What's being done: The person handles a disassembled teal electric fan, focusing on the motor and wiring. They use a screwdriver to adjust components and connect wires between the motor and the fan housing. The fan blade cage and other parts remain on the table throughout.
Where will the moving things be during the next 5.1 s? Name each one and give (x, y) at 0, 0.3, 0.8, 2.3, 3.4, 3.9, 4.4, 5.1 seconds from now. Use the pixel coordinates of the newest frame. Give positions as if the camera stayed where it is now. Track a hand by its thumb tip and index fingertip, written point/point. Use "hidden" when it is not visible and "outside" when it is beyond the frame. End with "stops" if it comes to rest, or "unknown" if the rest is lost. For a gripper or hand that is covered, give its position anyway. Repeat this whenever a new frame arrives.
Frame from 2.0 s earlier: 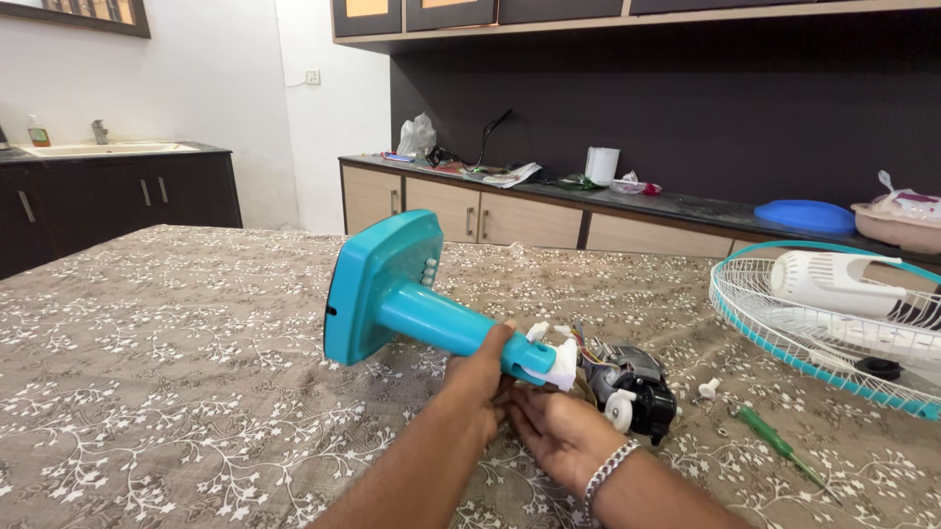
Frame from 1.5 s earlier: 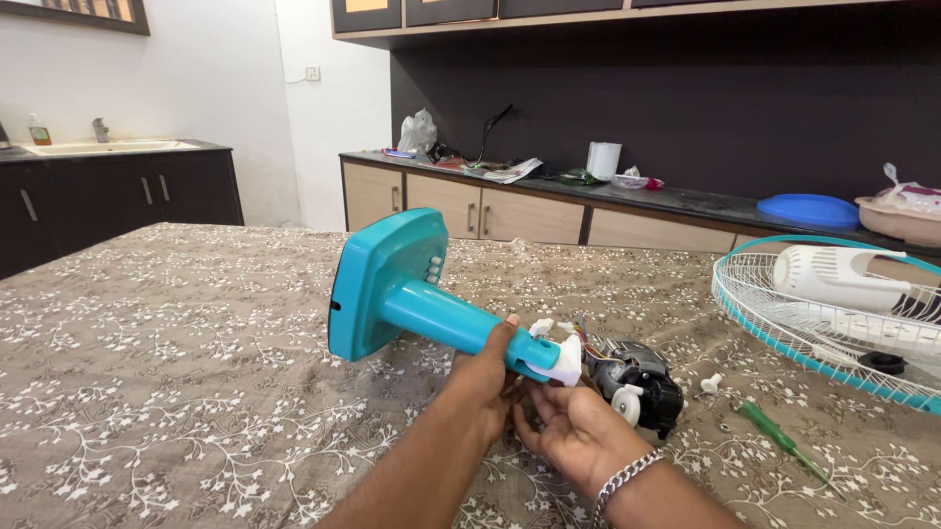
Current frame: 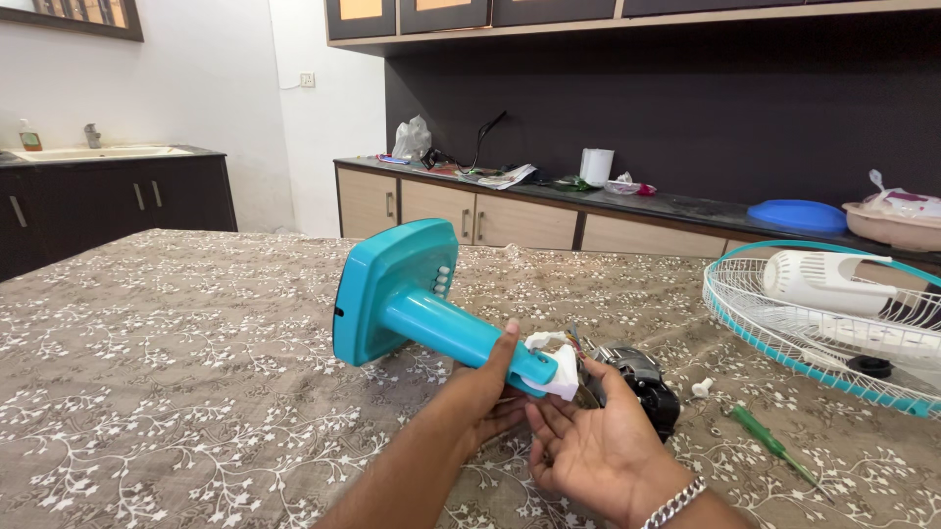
teal fan base and stand: (425, 313) (421, 312) (417, 318) (392, 334) stops
white plastic wing knob: (540, 339) (540, 339) (540, 339) (540, 339) (525, 362) stops
left hand: (513, 327)/(521, 363) (505, 329)/(508, 358) (515, 336)/(527, 371) (507, 365)/(516, 373) (510, 376)/(513, 374) stops
right hand: (588, 363)/(547, 396) (577, 384)/(551, 413) (696, 390)/(697, 394) (593, 361)/(592, 365) (546, 368)/(539, 361) (542, 365)/(534, 354) (544, 374)/(537, 357) (537, 374)/(545, 366)

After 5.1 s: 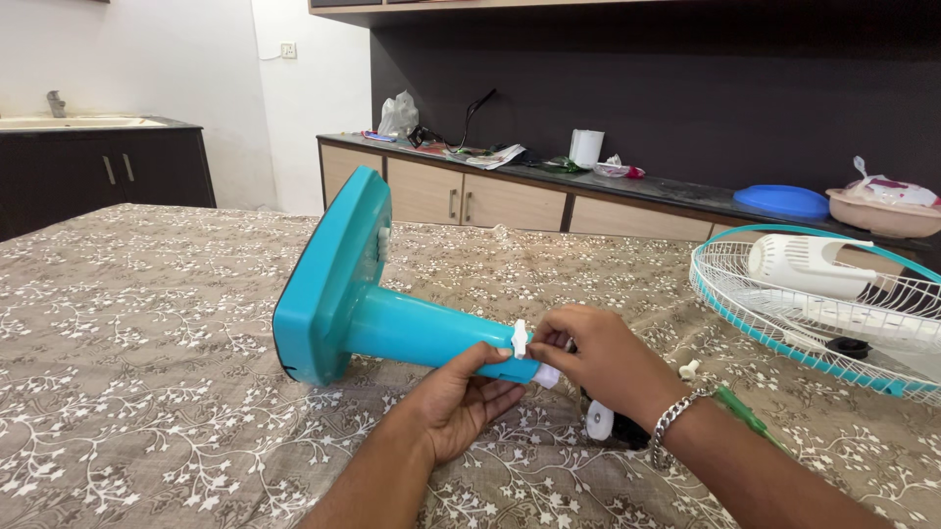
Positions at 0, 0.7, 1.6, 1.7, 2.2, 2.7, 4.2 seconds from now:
right hand: (530, 354)/(537, 345) (522, 366)/(540, 348) (520, 368)/(536, 332) (525, 365)/(532, 331) (521, 366)/(531, 319) (525, 355)/(537, 325) (531, 356)/(537, 325)

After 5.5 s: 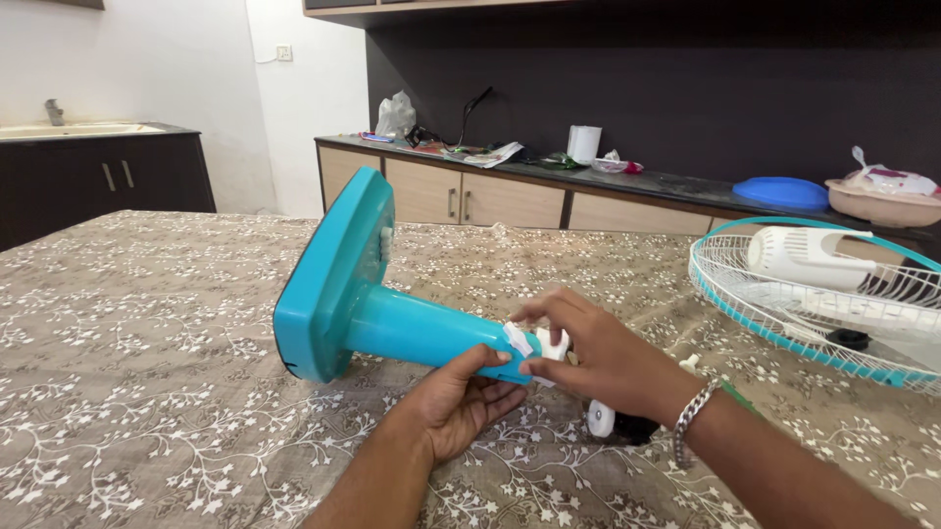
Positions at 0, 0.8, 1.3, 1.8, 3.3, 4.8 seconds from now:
right hand: (525, 372)/(511, 316) (513, 347)/(508, 311) (514, 348)/(529, 332) (514, 361)/(509, 332) (509, 377)/(499, 325) (517, 347)/(543, 337)

